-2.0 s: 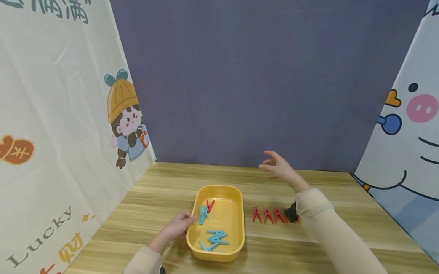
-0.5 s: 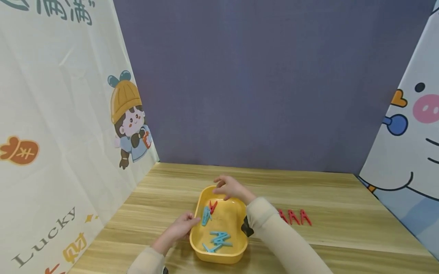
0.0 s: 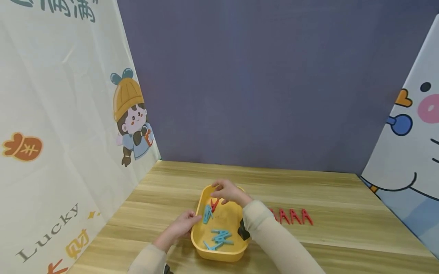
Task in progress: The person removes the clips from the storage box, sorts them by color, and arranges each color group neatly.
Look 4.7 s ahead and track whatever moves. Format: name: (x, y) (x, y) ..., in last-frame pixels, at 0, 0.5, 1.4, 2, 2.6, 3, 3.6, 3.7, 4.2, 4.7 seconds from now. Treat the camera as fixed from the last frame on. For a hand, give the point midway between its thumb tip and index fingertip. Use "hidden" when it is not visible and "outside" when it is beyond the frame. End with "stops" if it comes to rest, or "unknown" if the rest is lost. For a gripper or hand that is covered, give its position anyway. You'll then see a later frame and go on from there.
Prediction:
red clothespin: (215, 205) (215, 205) (213, 208) (214, 209) (213, 215) (214, 215) (216, 218) (216, 219) (216, 218) (212, 211)
right hand: (212, 192) (210, 198) (210, 203) (212, 206) (211, 212) (211, 213) stops

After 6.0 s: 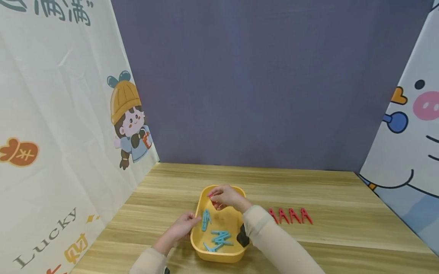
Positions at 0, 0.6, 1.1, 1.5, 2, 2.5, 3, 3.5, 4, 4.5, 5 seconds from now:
red clothespin: (215, 201) (218, 202) (221, 202) (226, 201) (235, 199) (248, 193) (263, 188) (272, 188) (279, 187) (290, 191) (301, 194)
right hand: (210, 199) (215, 195) (219, 194) (224, 193) (233, 192) (247, 185) (263, 182) (273, 181) (280, 180) (291, 183) (302, 188)

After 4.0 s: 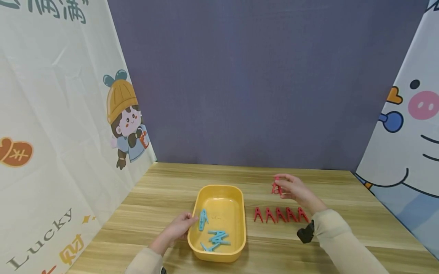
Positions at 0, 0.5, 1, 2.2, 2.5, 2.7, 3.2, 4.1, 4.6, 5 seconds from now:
red clothespin: (276, 186) (288, 190) (298, 193) (314, 209) (314, 212) (314, 213) stops
right hand: (278, 180) (289, 182) (299, 187) (315, 208) (316, 211) (316, 211) (317, 213) (316, 193) (291, 186) (270, 187)

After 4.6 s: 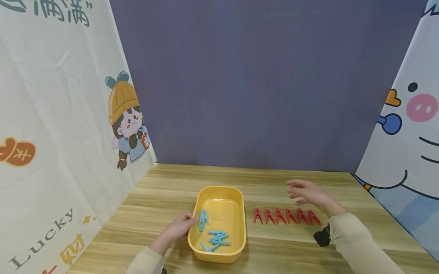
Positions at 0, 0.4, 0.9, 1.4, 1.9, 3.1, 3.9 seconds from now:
right hand: (290, 187) (270, 188) (251, 193) (233, 207) (221, 224) (210, 252) (211, 245)

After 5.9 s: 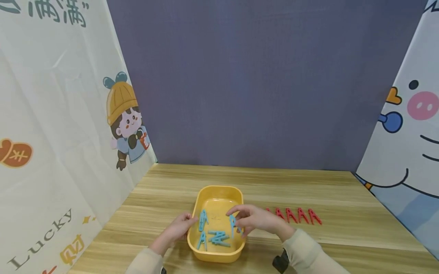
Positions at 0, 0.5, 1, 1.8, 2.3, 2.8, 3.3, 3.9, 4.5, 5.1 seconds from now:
light blue clothespin: (234, 224) (243, 219) (253, 216) (260, 223) (261, 232) stops
right hand: (232, 221) (241, 216) (252, 214) (259, 221) (259, 230) (260, 233) (260, 232) (259, 217) (249, 207) (233, 213)

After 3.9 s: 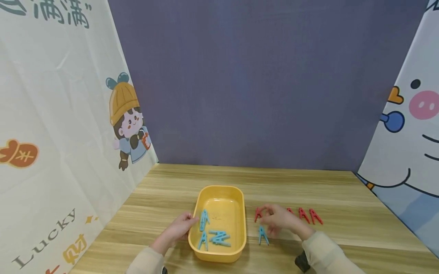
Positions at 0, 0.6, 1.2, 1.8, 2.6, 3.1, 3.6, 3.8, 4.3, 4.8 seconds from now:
light blue clothespin: (220, 241) (220, 241) (220, 241) (220, 241) (220, 241) (216, 240) (217, 242) (215, 243) (214, 241) (213, 229)
right hand: (260, 217) (250, 207) (233, 212) (223, 220) (218, 237) (216, 241) (213, 246) (213, 247) (212, 249) (212, 234)

